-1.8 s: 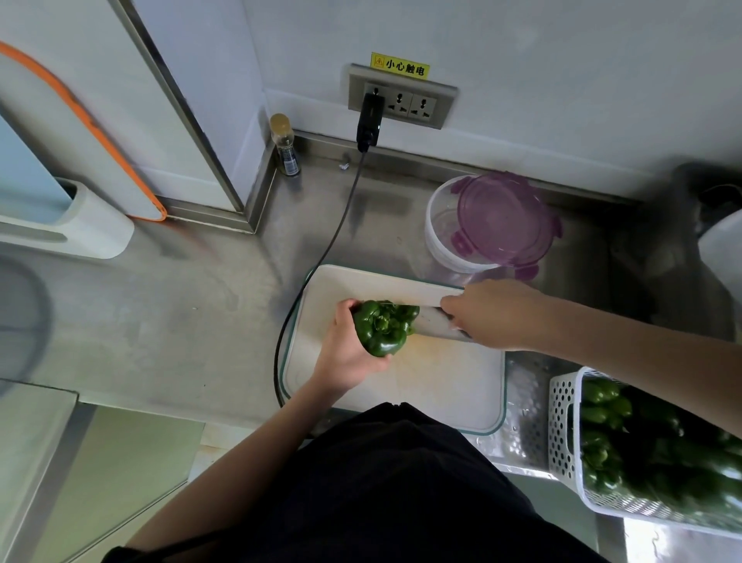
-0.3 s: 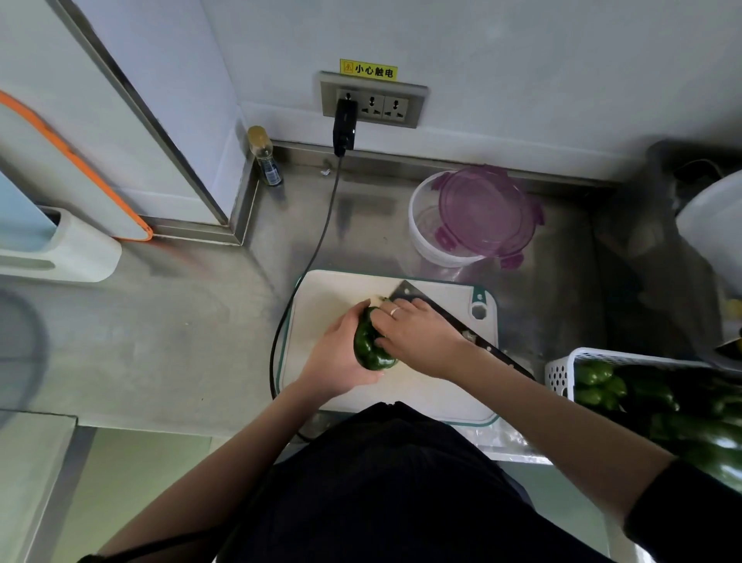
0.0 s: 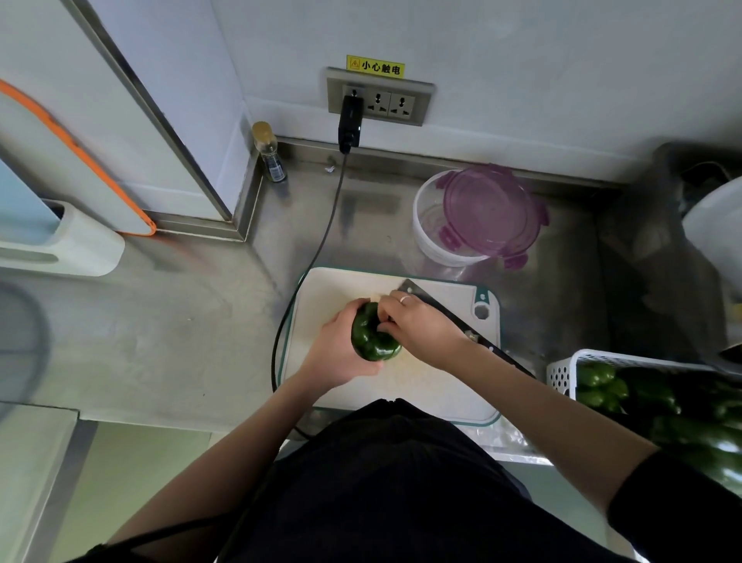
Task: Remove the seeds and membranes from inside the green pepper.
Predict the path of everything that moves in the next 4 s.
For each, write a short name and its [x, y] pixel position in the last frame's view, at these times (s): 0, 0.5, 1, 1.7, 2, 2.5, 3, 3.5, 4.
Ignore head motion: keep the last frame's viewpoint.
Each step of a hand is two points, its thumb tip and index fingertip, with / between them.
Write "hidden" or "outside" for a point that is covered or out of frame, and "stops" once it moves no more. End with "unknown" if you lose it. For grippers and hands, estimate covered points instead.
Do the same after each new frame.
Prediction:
pepper core with seeds: hidden hidden hidden hidden hidden [393, 317] [396, 304] [421, 277] [421, 304]
left hand: [386, 360]/[370, 302] [379, 365]/[372, 300] [376, 367]/[377, 303] [378, 366]/[382, 301] [378, 367]/[381, 302] [380, 362]/[385, 294] [381, 352]/[376, 295] [367, 373]/[377, 306] [367, 372]/[366, 304]
right hand: [378, 322]/[385, 315] [375, 334]/[364, 321] [379, 351]/[375, 322] [375, 342]/[393, 314] [377, 329]/[393, 301] [401, 331]/[421, 309] [401, 313]/[420, 299] [428, 275]/[429, 282] [425, 312]/[426, 301]

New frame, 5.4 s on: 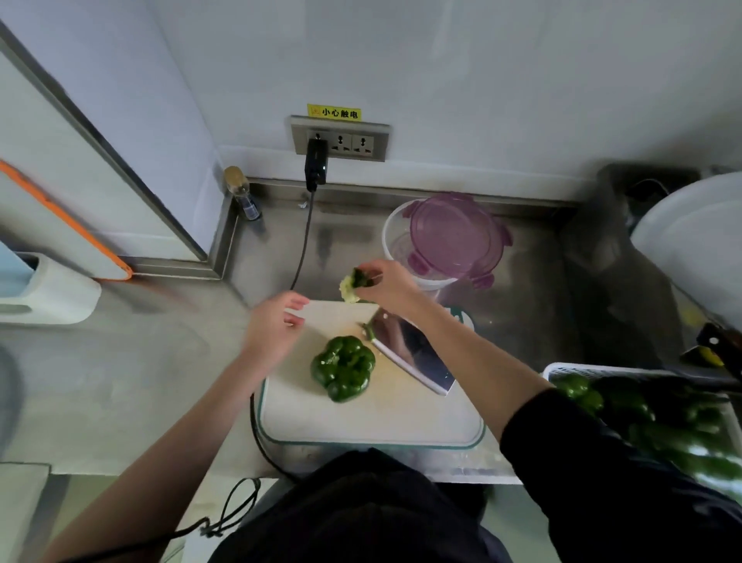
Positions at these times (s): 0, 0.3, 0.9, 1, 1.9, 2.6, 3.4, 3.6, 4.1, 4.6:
green bell pepper: [343, 368] [343, 368] [343, 368] [343, 368] [343, 368] [344, 367] [367, 361] [381, 358] stops
black-handled cleaver: [413, 352] [413, 352] [413, 352] [413, 352] [409, 350] [420, 360] [450, 385] [474, 385] [468, 377] [444, 356]
pepper core with seeds: [355, 286] [338, 273] [350, 282] [350, 282] [350, 282] [350, 282] [350, 282] [350, 282] [350, 282] [347, 266]
left hand: [296, 323]/[305, 303] [286, 343]/[302, 320] [329, 326]/[339, 321] [332, 326]/[344, 322] [328, 397]/[351, 329] [336, 356]/[345, 330] [353, 351]/[357, 329] [375, 346]/[372, 332] [340, 305]/[340, 267] [356, 277]/[347, 255]
right hand: [353, 293]/[356, 277] [338, 275]/[338, 261] [402, 361]/[413, 338] [379, 341]/[392, 327] [432, 350]/[439, 330] [432, 386]/[453, 360] [446, 390]/[454, 375] [453, 389]/[466, 377] [456, 390]/[462, 403] [441, 398]/[447, 407]

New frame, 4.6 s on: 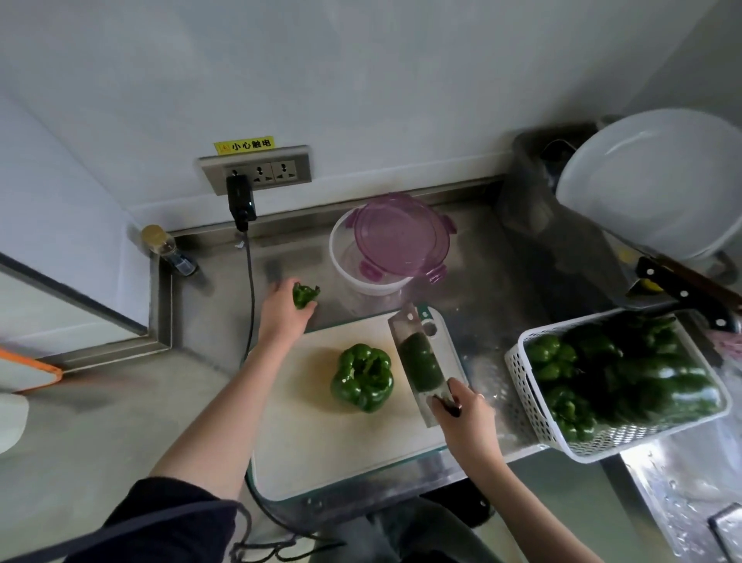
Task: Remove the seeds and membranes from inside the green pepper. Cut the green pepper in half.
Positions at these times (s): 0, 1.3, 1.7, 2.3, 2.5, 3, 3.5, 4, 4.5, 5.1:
green bell pepper: [363, 377] [370, 382] [366, 385] [366, 385] [368, 384] [368, 382] [370, 384] [376, 385] [376, 394] [377, 395]
black-handled cleaver: [423, 369] [409, 358] [399, 366] [370, 352] [365, 353] [364, 351] [371, 351] [422, 344] [387, 346] [382, 353]
pepper core with seeds: [304, 295] [302, 315] stops
left hand: [316, 303]/[300, 283] [367, 380]/[355, 388] [375, 380]/[359, 359] [371, 395]/[353, 364] [370, 394]/[353, 372] [367, 390]/[349, 371] [343, 354]/[327, 360] [365, 363]/[355, 335] [365, 375]/[359, 354] [363, 380]/[356, 361]
right hand: [432, 399]/[441, 407] [418, 375]/[420, 389] [418, 390]/[427, 400] [395, 384]/[402, 381] [392, 390]/[400, 380] [387, 388]/[396, 388] [395, 384]/[404, 392] [433, 360]/[430, 379] [404, 374]/[406, 391] [400, 390]/[405, 405]

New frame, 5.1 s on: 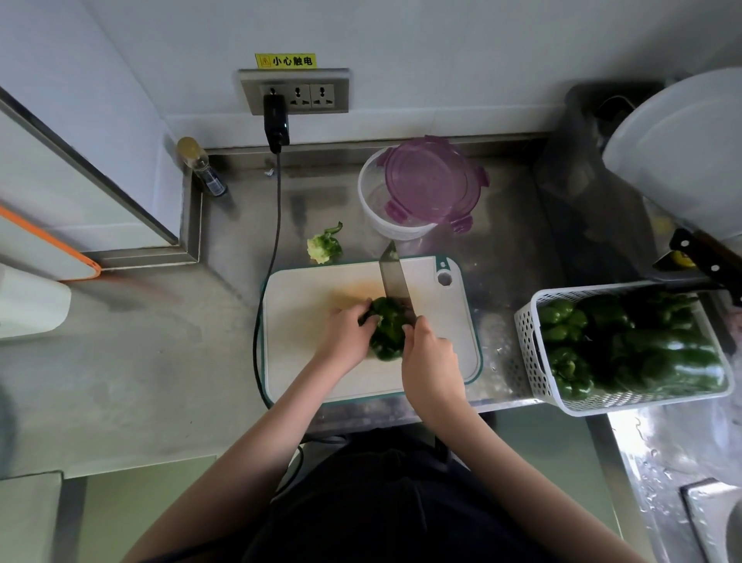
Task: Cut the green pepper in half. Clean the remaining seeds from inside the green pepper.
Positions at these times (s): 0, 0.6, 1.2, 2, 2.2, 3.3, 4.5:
green bell pepper: [387, 329] [388, 329] [391, 328] [394, 328] [392, 327] [339, 342] [330, 323]
black-handled cleaver: [398, 290] [384, 289] [379, 306] [378, 308] [372, 306] [387, 302] [340, 287]
left hand: [376, 313]/[371, 297] [375, 311]/[369, 295] [373, 310]/[367, 295] [373, 311]/[365, 299] [394, 313]/[360, 303] [329, 323]/[325, 322] [324, 331]/[327, 313]
right hand: [410, 325]/[413, 340] [405, 321]/[407, 341] [396, 338]/[400, 356] [395, 345]/[392, 388] [389, 348]/[388, 382] [401, 328]/[407, 343] [369, 335]/[350, 329]

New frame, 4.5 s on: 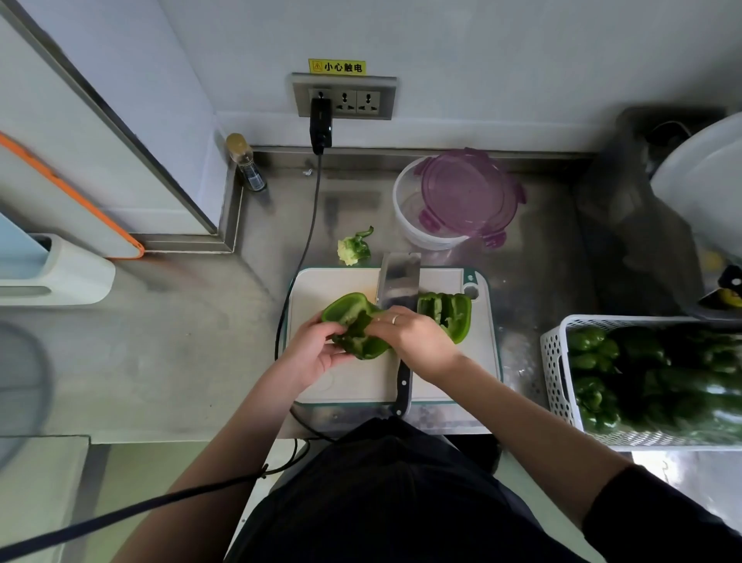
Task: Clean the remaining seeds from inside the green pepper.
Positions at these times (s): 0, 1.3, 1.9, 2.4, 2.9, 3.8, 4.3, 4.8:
green bell pepper: [354, 325] [335, 317] [324, 315] [331, 301] [335, 301] [333, 301] [332, 306] [332, 309]
left hand: [346, 332]/[351, 315] [313, 294]/[331, 300] [306, 277]/[313, 298] [316, 280]/[336, 285] [321, 271]/[344, 283] [325, 270]/[342, 277] [321, 271]/[331, 277] [327, 317]/[331, 293]
right hand: [390, 342]/[372, 333] [341, 314]/[335, 279] [363, 258]/[364, 256] [328, 312]/[330, 317] [328, 314]/[333, 319] [341, 317]/[340, 311] [340, 319]/[335, 311] [336, 292]/[342, 265]

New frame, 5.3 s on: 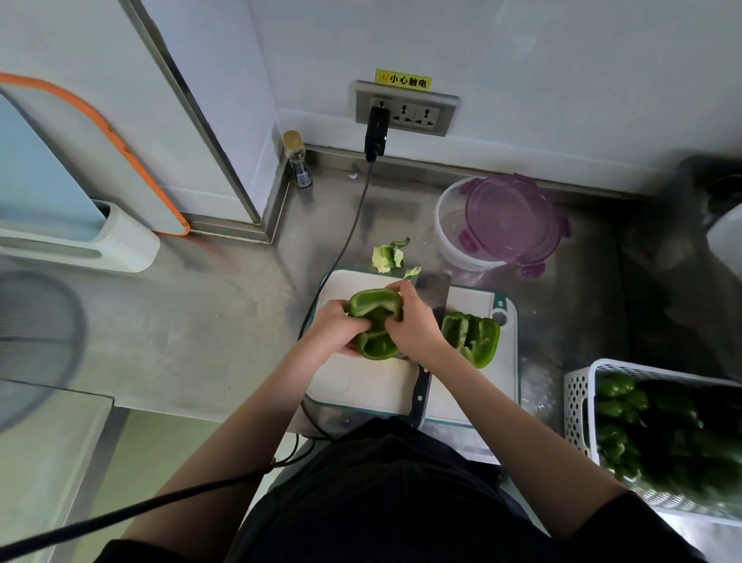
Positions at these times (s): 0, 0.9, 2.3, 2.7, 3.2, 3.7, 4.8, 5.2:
green bell pepper: [376, 323] [393, 311] [381, 328] [383, 321] [375, 318] [383, 311] [374, 322] [374, 322]
green bell pepper half: [471, 339] [471, 339] [471, 339] [471, 339] [471, 339] [483, 314] [403, 296] [405, 285]
left hand: [370, 326]/[367, 313] [384, 319]/[380, 293] [355, 342]/[375, 322] [360, 335]/[376, 315] [346, 326]/[366, 307] [377, 289]/[377, 268] [413, 266]/[421, 272] [408, 255]/[416, 262]
right hand: [390, 314]/[387, 288] [399, 306]/[403, 290] [371, 338]/[360, 322] [383, 336]/[372, 329] [458, 267]/[453, 258] [499, 313]/[505, 304] [417, 305]/[418, 284] [422, 288]/[415, 272]

